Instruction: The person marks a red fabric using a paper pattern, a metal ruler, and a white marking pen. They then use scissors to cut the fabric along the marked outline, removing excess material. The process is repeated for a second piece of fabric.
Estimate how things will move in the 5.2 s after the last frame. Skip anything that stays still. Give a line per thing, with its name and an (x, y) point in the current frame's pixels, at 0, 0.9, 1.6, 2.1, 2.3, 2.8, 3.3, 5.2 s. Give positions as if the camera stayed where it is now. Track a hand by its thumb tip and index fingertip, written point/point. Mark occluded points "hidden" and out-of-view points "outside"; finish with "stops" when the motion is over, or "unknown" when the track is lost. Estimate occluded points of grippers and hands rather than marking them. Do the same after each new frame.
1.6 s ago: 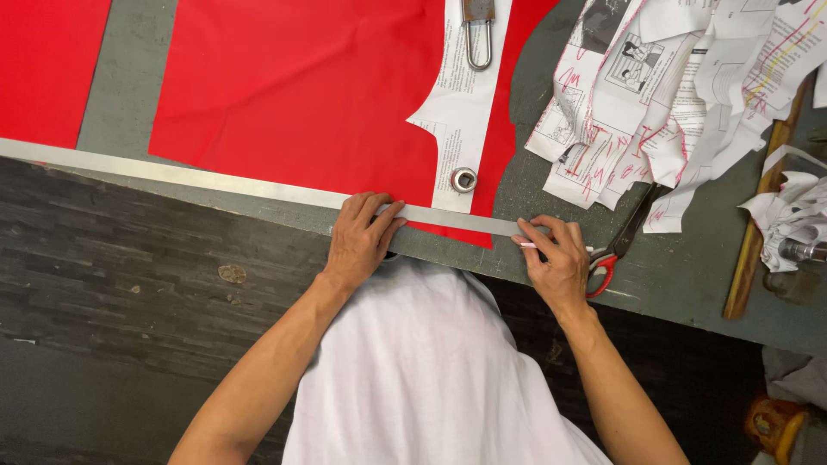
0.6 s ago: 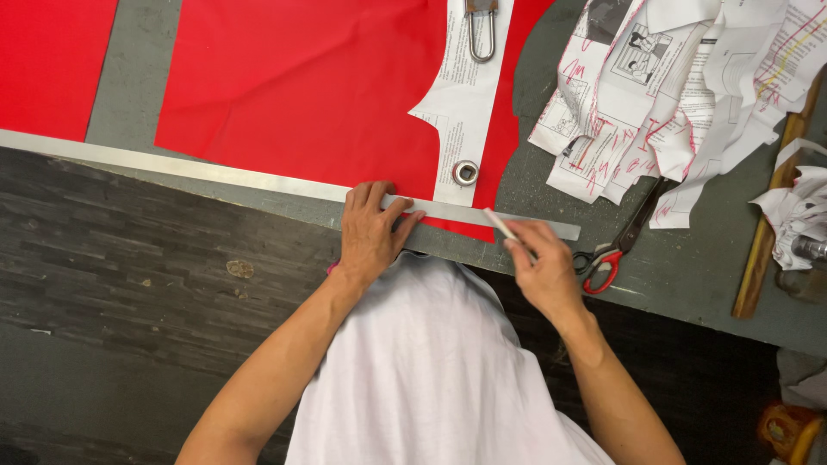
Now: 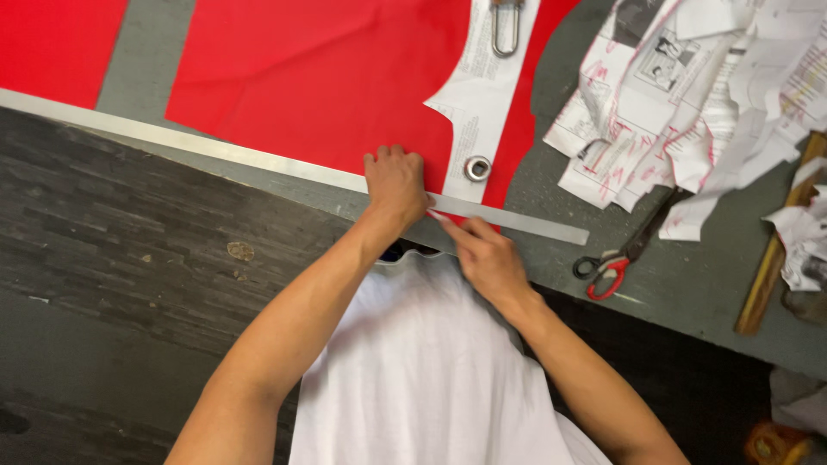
long metal ruler: (278, 164) (295, 166) (291, 168) (284, 88) outside (555, 5) (533, 65) (526, 79)
white marking pen: (443, 221) (537, 242) (510, 219) (545, 282) (547, 288) (494, 287) (484, 271) (480, 265)
left hand: (429, 202)/(411, 172) (430, 199)/(410, 168) (399, 201)/(392, 177) (442, 206)/(444, 180) (487, 27)/outside outside unknown
right hand: (461, 241)/(442, 219) (544, 263)/(539, 234) (504, 225)/(514, 215) (504, 271)/(521, 244) (517, 260)/(547, 244) (478, 262)/(502, 255) (473, 258)/(499, 247) (473, 255)/(496, 242)

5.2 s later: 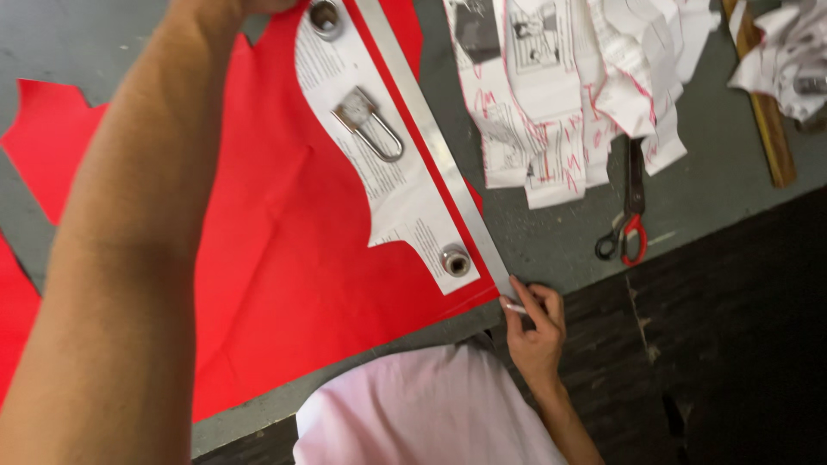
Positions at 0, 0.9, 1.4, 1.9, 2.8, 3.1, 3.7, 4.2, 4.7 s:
long metal ruler: (424, 125) (412, 96) (383, 30) (384, 33) outside outside outside outside (412, 79)
white marking pen: (517, 309) (516, 306) (536, 319) (530, 189) (390, 27) (377, 13) outside (390, 32) (468, 154)
right hand: (504, 302)/(514, 280) (507, 308)/(515, 283) (525, 318)/(534, 297) (539, 208)/(530, 187) (395, 36)/(383, 13) (377, 17)/outside (374, 5)/outside (390, 37)/(387, 21) (471, 161)/(461, 138)

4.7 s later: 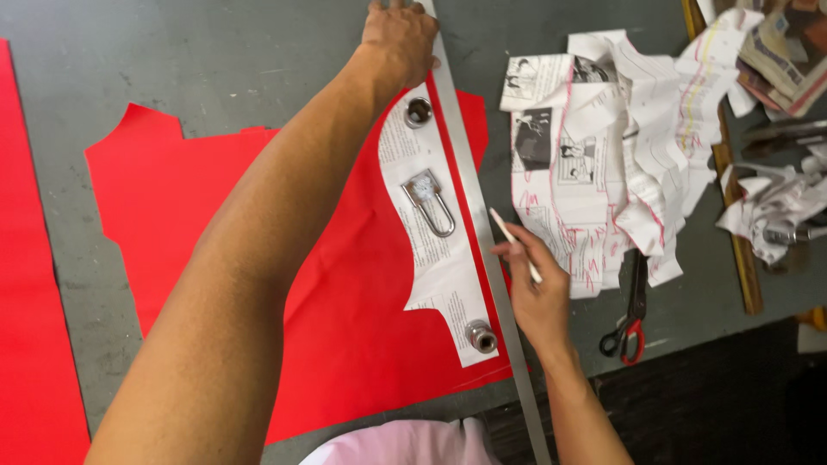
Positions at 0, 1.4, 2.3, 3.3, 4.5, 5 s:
long metal ruler: (467, 168) (479, 210) (525, 242) stops
white marking pen: (516, 245) (564, 403) (631, 285) (686, 255) stops
red and black scissors: (636, 307) (636, 307) (636, 307) (631, 305) (563, 334) (562, 338)
red fabric piece: (317, 271) (317, 271) (317, 271) (306, 263) (366, 315) (363, 319)
left hand: (439, 77)/(431, 26) (426, 85)/(449, 22) (430, 401)/(442, 386) (469, 378)/(470, 366) (514, 362)/(524, 359) (513, 363)/(522, 358)
right hand: (512, 250)/(504, 227) (521, 423)/(541, 404) (605, 302)/(610, 280) (613, 344)/(626, 312) (637, 361)/(603, 335) (630, 370)/(594, 341)

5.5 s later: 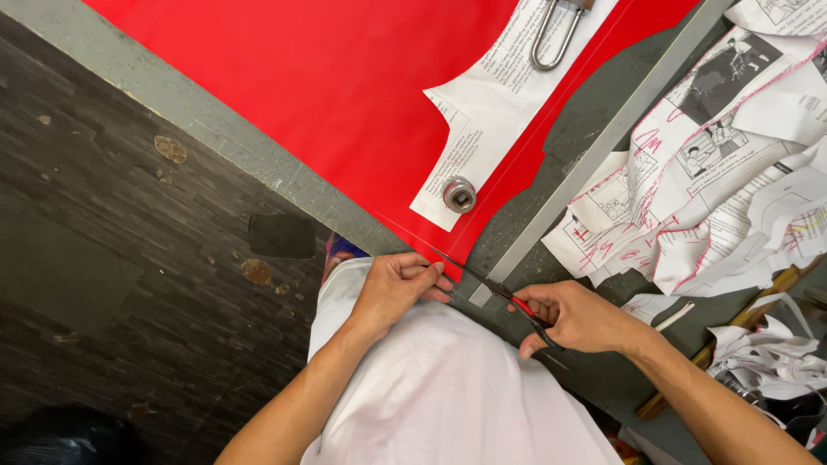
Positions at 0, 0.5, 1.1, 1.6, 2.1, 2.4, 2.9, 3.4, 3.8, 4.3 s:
red and black scissors: (496, 288) (498, 289) (487, 281) (476, 274) (465, 267) (466, 268) (464, 268) (482, 291) (465, 306) (397, 328)
red fabric piece: (349, 80) (344, 79) (348, 79) (350, 80) (352, 79) (353, 78) (356, 45) outside stops
left hand: (439, 265)/(447, 273) (439, 264)/(447, 272) (441, 265)/(446, 275) (442, 266)/(448, 275) (444, 267)/(450, 275) (444, 268)/(451, 273) (438, 266)/(443, 273) (330, 251)/(327, 238) (404, 197)/(415, 183) (423, 181)/(448, 162)
right hand: (521, 357)/(509, 317) (521, 356)/(517, 321) (506, 347)/(506, 313) (494, 338)/(494, 305) (480, 327)/(483, 296) (478, 329)/(478, 297) (475, 333)/(482, 302) (479, 354)/(484, 326) (439, 358)/(449, 338) (356, 373)/(367, 353)

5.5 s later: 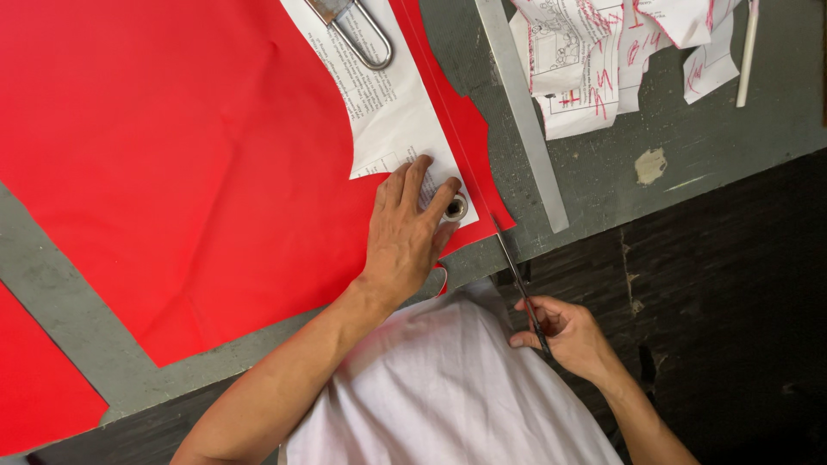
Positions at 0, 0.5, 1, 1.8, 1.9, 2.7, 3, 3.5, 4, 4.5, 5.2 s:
red and black scissors: (519, 282) (516, 280) (514, 276) (509, 266) (508, 261) (504, 248) (500, 236) (492, 217) (489, 204) (483, 187) (475, 167)
right hand: (512, 342)/(516, 313) (510, 344)/(516, 317) (505, 334)/(512, 308) (498, 323)/(506, 298) (498, 322)/(507, 296) (493, 309)/(504, 287) (486, 298)/(499, 274) (478, 282)/(493, 264) (474, 267)/(480, 237) (469, 250)/(475, 224) (461, 230)/(469, 208)

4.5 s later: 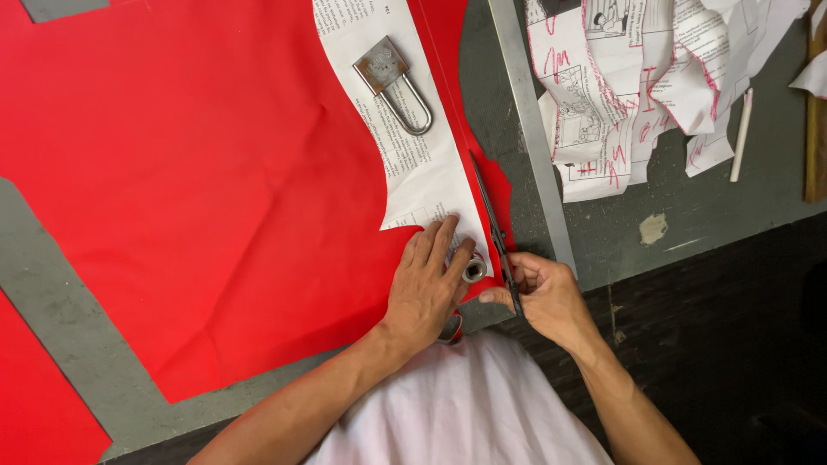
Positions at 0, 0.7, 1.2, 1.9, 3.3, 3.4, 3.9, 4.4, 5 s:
red and black scissors: (498, 236) (492, 218) (486, 201) (473, 167) (463, 131) (463, 126) (460, 110) (453, 85) (442, 56)
left hand: (463, 279)/(469, 240) (463, 281)/(468, 241) (463, 280)/(464, 242) (463, 283)/(466, 242) outside outside stops
right hand: (482, 297)/(487, 269) (477, 278)/(484, 256) (469, 261)/(475, 236) (461, 234)/(470, 207) (449, 197)/(457, 177) (448, 194)/(457, 175) (444, 179)/(451, 157) (435, 157)/(444, 137) (425, 132)/(436, 112)

